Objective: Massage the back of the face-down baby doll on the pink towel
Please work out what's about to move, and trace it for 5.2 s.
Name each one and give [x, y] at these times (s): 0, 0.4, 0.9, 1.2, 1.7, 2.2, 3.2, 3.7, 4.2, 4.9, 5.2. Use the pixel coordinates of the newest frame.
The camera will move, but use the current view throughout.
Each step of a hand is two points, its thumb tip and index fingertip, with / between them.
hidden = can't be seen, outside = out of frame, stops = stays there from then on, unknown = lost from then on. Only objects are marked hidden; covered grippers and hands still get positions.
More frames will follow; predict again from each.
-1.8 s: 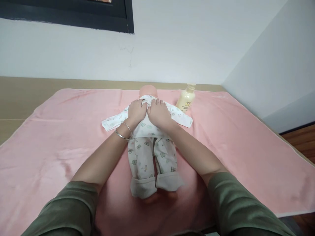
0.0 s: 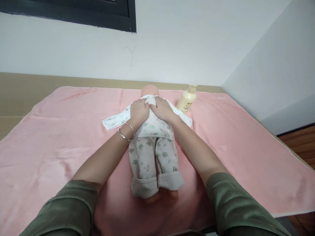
left hand: [146, 103]/[146, 100] [149, 105]/[148, 103] [148, 105]/[147, 105] [147, 104]/[148, 106] [150, 108]/[150, 105] [147, 102]/[146, 104] [149, 106]/[149, 107] [148, 102]/[146, 105] [148, 103]/[146, 103] [150, 107]/[150, 106] [148, 104]/[149, 104]

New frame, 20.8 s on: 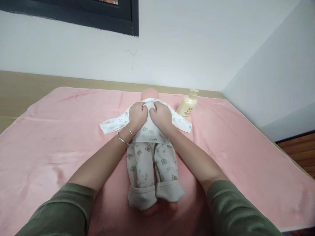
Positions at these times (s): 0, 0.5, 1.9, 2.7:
left hand: [144, 105]/[148, 108] [144, 106]/[147, 108] [187, 71]/[194, 82] [167, 92]/[171, 95]
right hand: [153, 107]/[152, 104] [154, 104]/[153, 97] [186, 82]/[189, 72] [183, 87]/[182, 88]

